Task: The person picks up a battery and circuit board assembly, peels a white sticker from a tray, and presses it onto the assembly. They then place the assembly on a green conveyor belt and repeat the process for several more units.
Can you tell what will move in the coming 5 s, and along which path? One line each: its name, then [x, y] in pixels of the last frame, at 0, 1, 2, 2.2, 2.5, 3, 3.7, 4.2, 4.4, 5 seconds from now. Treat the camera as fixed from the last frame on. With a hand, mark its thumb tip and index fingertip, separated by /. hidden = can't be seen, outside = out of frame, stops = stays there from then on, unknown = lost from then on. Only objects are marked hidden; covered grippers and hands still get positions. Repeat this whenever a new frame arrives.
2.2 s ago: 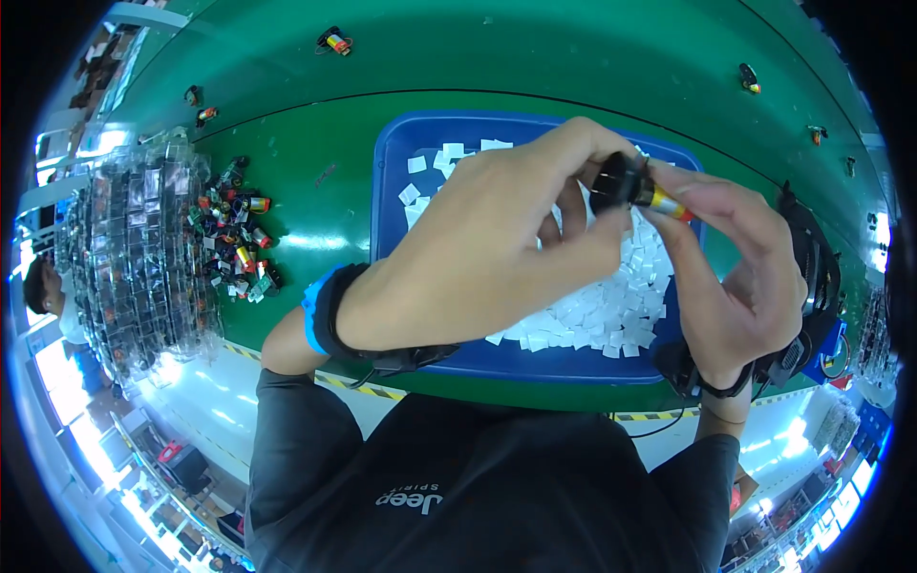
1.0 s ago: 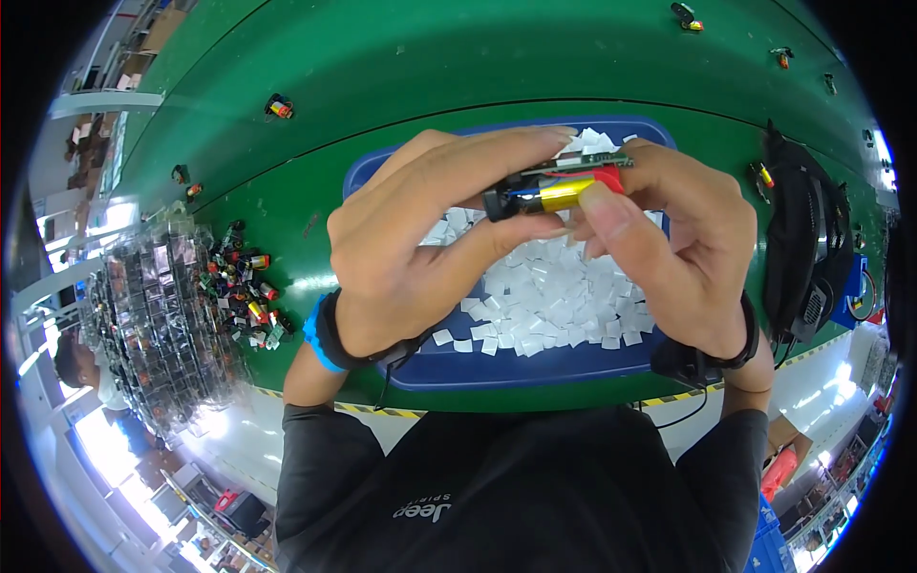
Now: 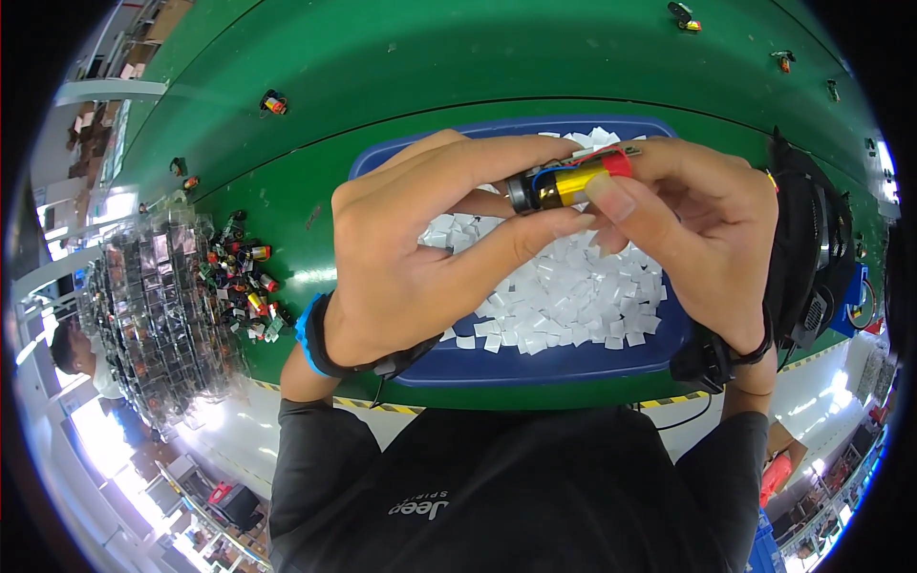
battery and circuit board assembly: [570, 180] [580, 161] [344, 87] [335, 90] [317, 97] [287, 110] stops
battery and circuit board assembly: hidden hidden hidden hidden hidden hidden [265, 238] [540, 268] [539, 266] [538, 279]
left hand: [548, 228]/[549, 137] [551, 204]/[556, 157] [354, 88]/[330, 90] [343, 80]/[312, 81] [378, 126]/[347, 116] [328, 207]/[302, 189] [249, 261]/[244, 249] [489, 305]/[537, 246] [491, 310]/[530, 268] [505, 297]/[530, 284]
right hand: [600, 199]/[589, 175] [590, 209]/[609, 194] [551, 164]/[540, 139] [517, 197]/[508, 159] [545, 277]/[538, 235] [644, 355]/[645, 341] [627, 295]/[623, 277] [587, 298]/[585, 266] [581, 314]/[572, 297] [580, 311]/[578, 296]

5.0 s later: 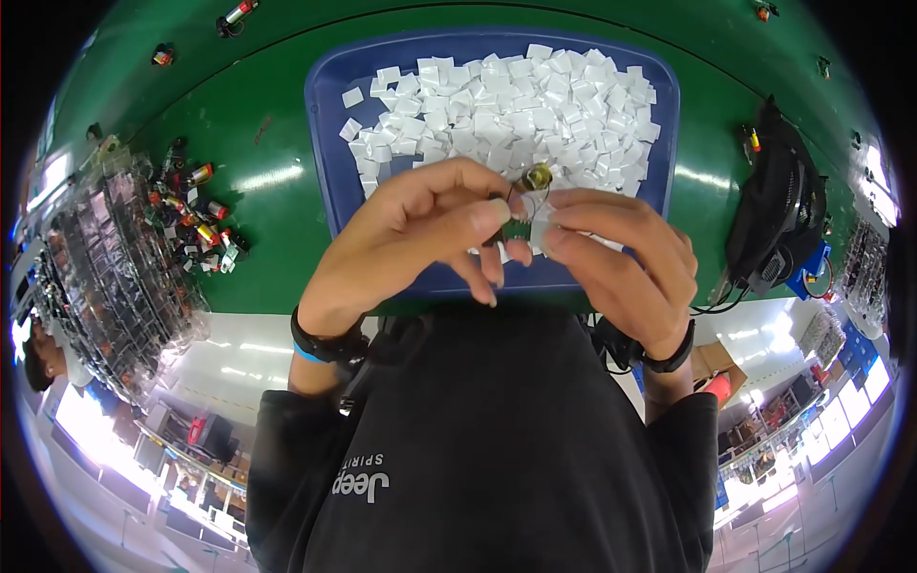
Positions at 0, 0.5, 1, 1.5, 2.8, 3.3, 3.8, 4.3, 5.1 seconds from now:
battery and circuit board assembly: [526, 201] [509, 181] [511, 233] [500, 238] [498, 245] [499, 225] [506, 234] [522, 245] [536, 200]
left hand: [493, 219]/[515, 203] [505, 236]/[506, 190] [498, 241]/[516, 210] [487, 230]/[507, 200] [502, 241]/[527, 202] [514, 240]/[514, 191] [504, 244]/[495, 185] [515, 250]/[517, 195] [521, 207]/[533, 161]
right hand: [563, 235]/[568, 225] [603, 164]/[603, 142] [571, 211]/[551, 185] [559, 243]/[546, 217] [552, 257]/[549, 244] [558, 214]/[562, 205] [528, 252]/[554, 220] [526, 245]/[547, 242] [544, 236]/[567, 219]

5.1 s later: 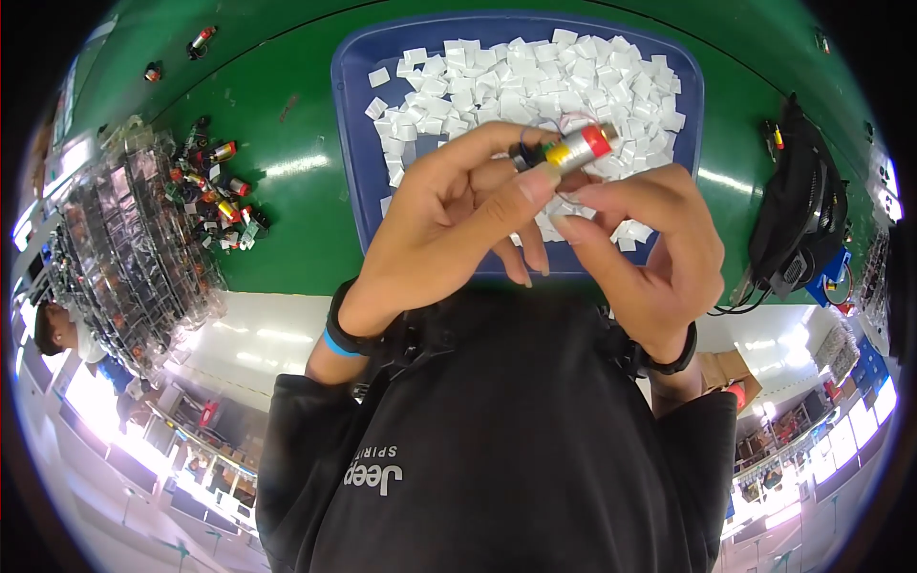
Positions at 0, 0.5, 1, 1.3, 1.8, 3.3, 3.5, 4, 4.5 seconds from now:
battery and circuit board assembly: [565, 150] [565, 158] outside outside outside hidden hidden hidden hidden
battery and circuit board assembly: hidden outside outside outside outside [536, 174] [523, 173] [545, 205] [541, 234]
left hand: [547, 181]/[559, 139] [535, 178]/[551, 155] outside outside outside [515, 215]/[525, 159] [513, 213]/[519, 150] [530, 237]/[534, 177] [523, 240]/[531, 212]
right hand: [569, 215]/[593, 195] [559, 196]/[579, 181] [569, 191]/[583, 176] [589, 196]/[604, 186] [634, 181]/[660, 150] [594, 184]/[602, 158] [591, 162]/[594, 119] [575, 209]/[573, 177] [567, 248]/[566, 228]

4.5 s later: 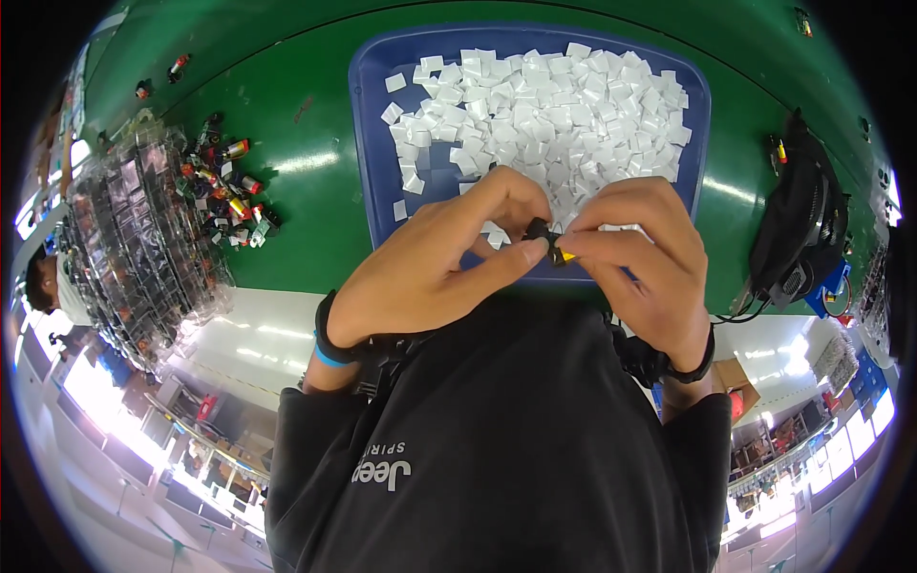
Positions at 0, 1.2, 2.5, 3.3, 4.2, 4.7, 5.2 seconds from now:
battery and circuit board assembly: [553, 244] [527, 228] [513, 216] [547, 221] [547, 231] [549, 223] [248, 24]
left hand: [533, 247]/[541, 221] [522, 236]/[541, 195] [507, 237]/[516, 179] [538, 240]/[534, 181] [526, 220]/[540, 200] [557, 211]/[564, 197] [246, 62]/[229, 48]
right hand: [575, 256]/[575, 237] [561, 260]/[571, 260] [562, 252]/[589, 203] [575, 223]/[591, 183] [541, 254]/[555, 203] [561, 249]/[566, 197] [602, 221]/[600, 184]

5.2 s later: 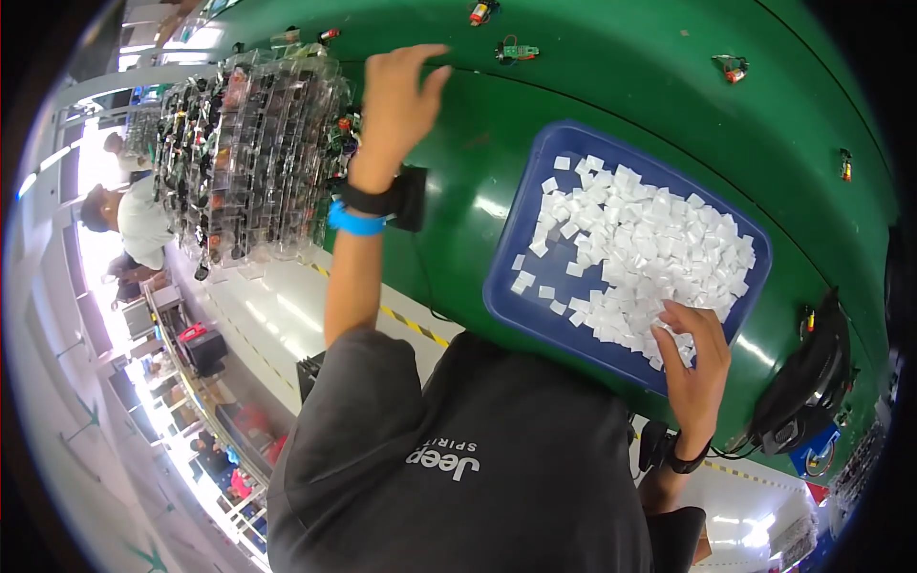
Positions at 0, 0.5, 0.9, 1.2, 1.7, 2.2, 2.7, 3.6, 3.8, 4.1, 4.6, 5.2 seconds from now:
battery and circuit board assembly: hidden [410, 139] [534, 205] [648, 287] [653, 308] [639, 322] [624, 273] [634, 301] [637, 303] [638, 321] [627, 327] [636, 325]
left hand: [449, 74]/[441, 52] [414, 137]/[405, 128] [648, 274]/[642, 274] [628, 270]/[638, 250] [627, 325]/[657, 288] [619, 326]/[652, 293] [610, 296]/[621, 259] [614, 336]/[620, 306] [620, 337]/[623, 309] [618, 331]/[624, 312] [601, 312]/[609, 307] [615, 324]/[633, 292]
right hand: [662, 334]/[672, 306] [644, 325]/[646, 302] [626, 300]/[628, 273] [672, 292]/[661, 274] [696, 295]/[669, 289] [685, 303]/[661, 284] [636, 319]/[647, 308] [650, 317]/[654, 309] [678, 300]/[679, 286] [657, 315]/[650, 283] [631, 340]/[638, 315] [648, 343]/[654, 317]

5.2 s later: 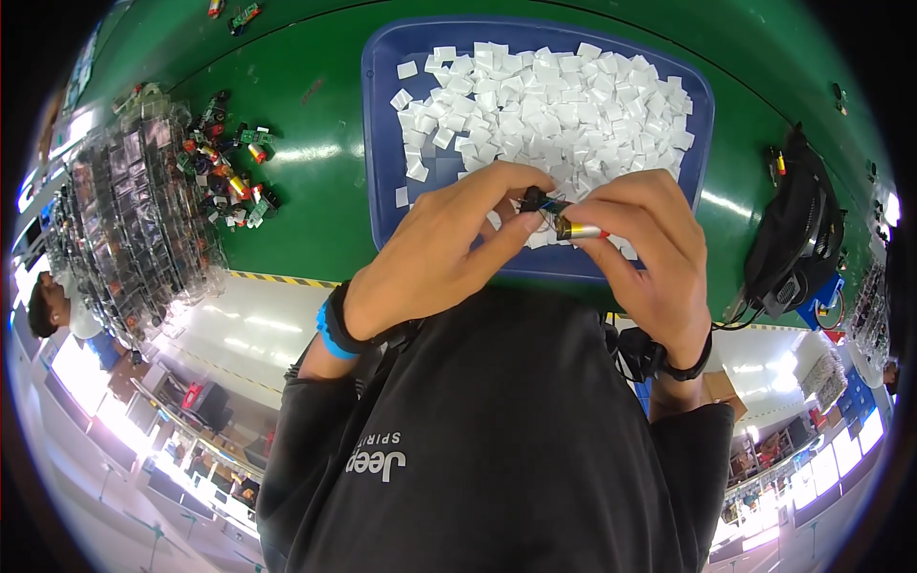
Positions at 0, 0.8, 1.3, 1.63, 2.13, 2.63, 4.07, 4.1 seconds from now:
battery and circuit board assembly: [562, 218] [558, 226] [563, 225] [564, 234] [557, 215] [549, 197] outside outside
left hand: [535, 225]/[544, 178] [539, 246]/[557, 205] [538, 240]/[542, 189] [538, 245]/[558, 199] [536, 241]/[556, 208] [534, 221]/[544, 172] outside outside
right hand: [586, 235]/[579, 201] [594, 227]/[581, 197] [604, 239]/[592, 216] [583, 268]/[591, 248] [584, 252]/[586, 228] [592, 226]/[634, 197] unknown

